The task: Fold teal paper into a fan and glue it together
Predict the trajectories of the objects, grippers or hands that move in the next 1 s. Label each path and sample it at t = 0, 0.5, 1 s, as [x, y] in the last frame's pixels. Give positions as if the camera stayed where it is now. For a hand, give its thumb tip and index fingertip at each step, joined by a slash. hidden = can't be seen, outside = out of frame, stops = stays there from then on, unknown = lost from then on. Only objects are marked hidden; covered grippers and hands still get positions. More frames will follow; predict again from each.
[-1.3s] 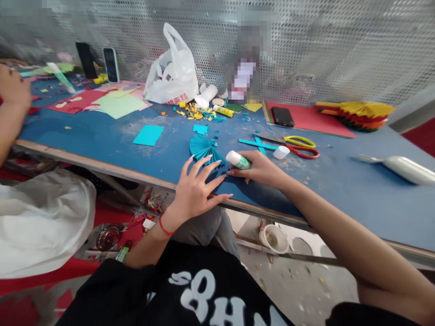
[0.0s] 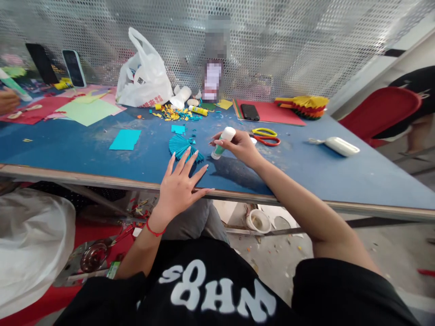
white and green glue stick: [223, 143] [215, 135] hidden

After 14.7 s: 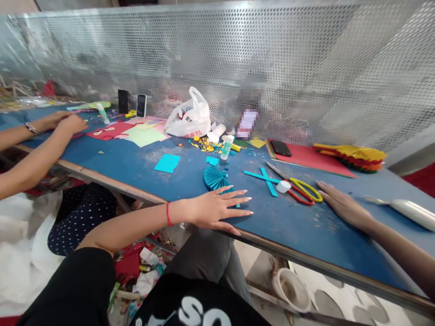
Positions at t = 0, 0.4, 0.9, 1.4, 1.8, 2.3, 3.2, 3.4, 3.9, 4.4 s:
white and green glue stick: [226, 149] [226, 149] [226, 149] [226, 149] [226, 149] [229, 144] [272, 164] [260, 172] [267, 169] [279, 193]
left hand: [237, 234]/[252, 214] [236, 235]/[247, 210] [231, 233]/[243, 211] [224, 209]/[230, 198] [226, 218]/[232, 207] [234, 224]/[230, 204] [239, 227]/[227, 199] [238, 230]/[229, 204] [260, 249]/[259, 218] [248, 243]/[254, 219]
right hand: [321, 192]/[314, 182] [327, 204]/[320, 195] [346, 254]/[330, 231] [298, 243]/[296, 219] [311, 165]/[308, 164] [218, 152]/[224, 146] [282, 155]/[281, 154] [278, 160]/[263, 162] [262, 164]/[261, 148] [264, 189]/[265, 174]

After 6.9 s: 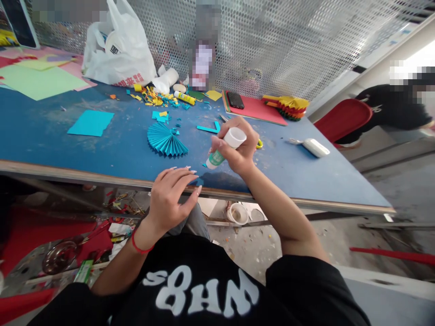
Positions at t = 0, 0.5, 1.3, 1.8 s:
white and green glue stick: [225, 149] [223, 155] [225, 158] [221, 158]
small teal paper piece: [205, 165] [197, 164] stops
left hand: [197, 187]/[200, 179] [194, 169]/[198, 171] [194, 164]/[195, 169] [194, 166]/[196, 173]
right hand: [211, 141]/[216, 140] [206, 155]/[215, 150] [205, 158]/[213, 152] [203, 157]/[211, 154]

